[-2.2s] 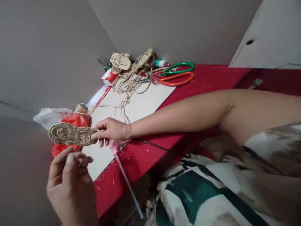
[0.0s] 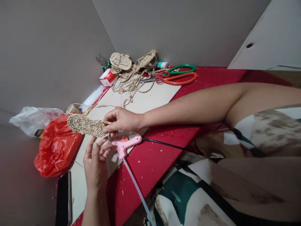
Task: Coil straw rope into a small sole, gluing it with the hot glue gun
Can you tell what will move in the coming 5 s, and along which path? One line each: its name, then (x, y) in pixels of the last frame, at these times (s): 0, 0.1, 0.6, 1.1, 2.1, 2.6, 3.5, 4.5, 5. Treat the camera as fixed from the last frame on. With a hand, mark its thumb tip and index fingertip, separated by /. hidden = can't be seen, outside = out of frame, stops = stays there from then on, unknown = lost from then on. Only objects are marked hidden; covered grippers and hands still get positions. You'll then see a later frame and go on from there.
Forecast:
coiled straw sole: (87, 126) (87, 130) (84, 157) (73, 161) (76, 158) (84, 154) (82, 157) (96, 153) (97, 153)
pink hot glue gun: (124, 146) (124, 146) (124, 146) (124, 146) (124, 146) (124, 146) (125, 130) (119, 122) (120, 129)
loose straw rope: (125, 105) (125, 105) (127, 115) (125, 116) (124, 115) (121, 114) stops
left hand: (95, 142)/(97, 137) (91, 143)/(92, 138) (96, 150)/(92, 143) (81, 153)/(76, 143) (82, 151)/(76, 143) (90, 148)/(88, 146) (81, 150)/(79, 149) (94, 148)/(92, 143) (95, 148)/(96, 145)
right hand: (104, 133)/(106, 131) (104, 136)/(106, 134) (107, 157)/(106, 154) (105, 148)/(94, 141) (107, 148)/(103, 144) (118, 154)/(115, 148) (149, 134)/(126, 136) (122, 136)/(112, 137) unknown

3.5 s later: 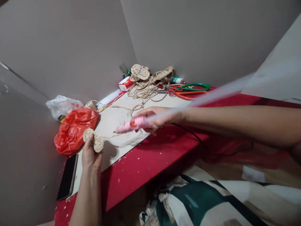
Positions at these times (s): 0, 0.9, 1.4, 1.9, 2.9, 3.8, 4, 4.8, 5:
coiled straw sole: (94, 140) (104, 142) (105, 142) (105, 142) (107, 142) (109, 140) (108, 140) (107, 140) (106, 140)
pink hot glue gun: (133, 125) (129, 118) (129, 125) (129, 131) (130, 133) stops
left hand: (94, 135)/(93, 133) (103, 137)/(103, 133) (104, 137)/(105, 135) (104, 138)/(105, 134) (105, 137)/(106, 134) (106, 136)/(108, 133) (106, 136)/(108, 133) (105, 136)/(106, 132) (103, 136)/(104, 133)
right hand: (153, 131)/(133, 130) (129, 129)/(121, 129) unknown

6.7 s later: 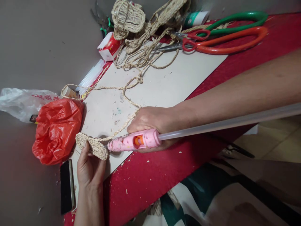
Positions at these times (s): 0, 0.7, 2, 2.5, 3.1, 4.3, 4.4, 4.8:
coiled straw sole: (92, 146) (92, 146) (69, 171) (75, 165) (81, 169) (83, 166) stops
pink hot glue gun: (136, 141) (138, 142) (135, 158) stops
loose straw rope: (137, 109) (137, 109) (137, 109) (133, 97) (135, 98) (139, 99) stops
left hand: (87, 142)/(89, 136) (88, 143)/(88, 138) (64, 166)/(60, 159) (67, 159)/(67, 151) (74, 162)/(72, 152) (81, 158)/(77, 153) (80, 160)/(75, 154) (82, 159)/(79, 155)
right hand: (136, 148)/(146, 139) (141, 149)/(148, 140) (119, 161)/(96, 158) (124, 166)/(110, 163) (119, 175)/(112, 165) (119, 159)/(121, 163) (120, 158)/(121, 163) (124, 157)/(120, 159)

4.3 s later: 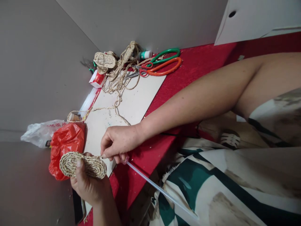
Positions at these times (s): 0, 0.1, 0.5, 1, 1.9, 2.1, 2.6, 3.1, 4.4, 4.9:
coiled straw sole: (83, 165) (83, 165) (83, 166) (83, 165) (82, 163) (79, 164) (77, 161) (75, 153) (81, 150) (83, 151)
loose straw rope: (120, 116) (120, 116) (121, 115) (122, 115) (122, 116) (122, 117) (120, 119) (117, 116) (119, 113) (118, 107)
left hand: (81, 160)/(79, 158) (81, 161)/(79, 159) (82, 161)/(81, 159) (82, 159)/(81, 158) (81, 158)/(80, 157) (79, 158)/(74, 158) (76, 157)/(71, 156) (79, 151)/(81, 139) (90, 147)/(83, 143) (86, 148)/(82, 143)
right hand: (104, 158)/(106, 161) (104, 157)/(106, 160) (106, 155)/(105, 158) (107, 159)/(108, 157) (106, 161)/(106, 157) (105, 159)/(99, 156) (108, 168)/(94, 150) (100, 153)/(94, 144) (101, 152)/(101, 151) (92, 140)/(94, 142)

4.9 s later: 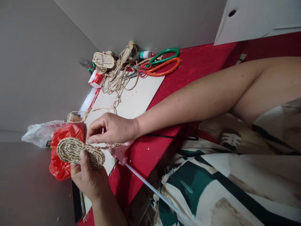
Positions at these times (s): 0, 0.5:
right hand: (89, 143)/(92, 145) (92, 148)/(95, 146)

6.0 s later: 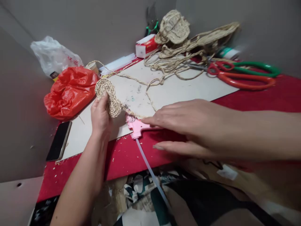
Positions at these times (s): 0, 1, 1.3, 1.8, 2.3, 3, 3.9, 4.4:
coiled straw sole: (108, 97) (94, 97) (96, 95) (116, 93) (124, 90) (133, 85) (134, 81) (131, 86)
pink hot glue gun: (137, 126) (146, 120) (186, 57) (134, 66) (144, 63) (154, 62) (160, 54) (157, 53)
left hand: (107, 93)/(108, 91) (90, 91)/(93, 90) (99, 93)/(96, 90) (121, 96)/(117, 88) (131, 101)/(125, 92) (139, 102)/(131, 82) unknown

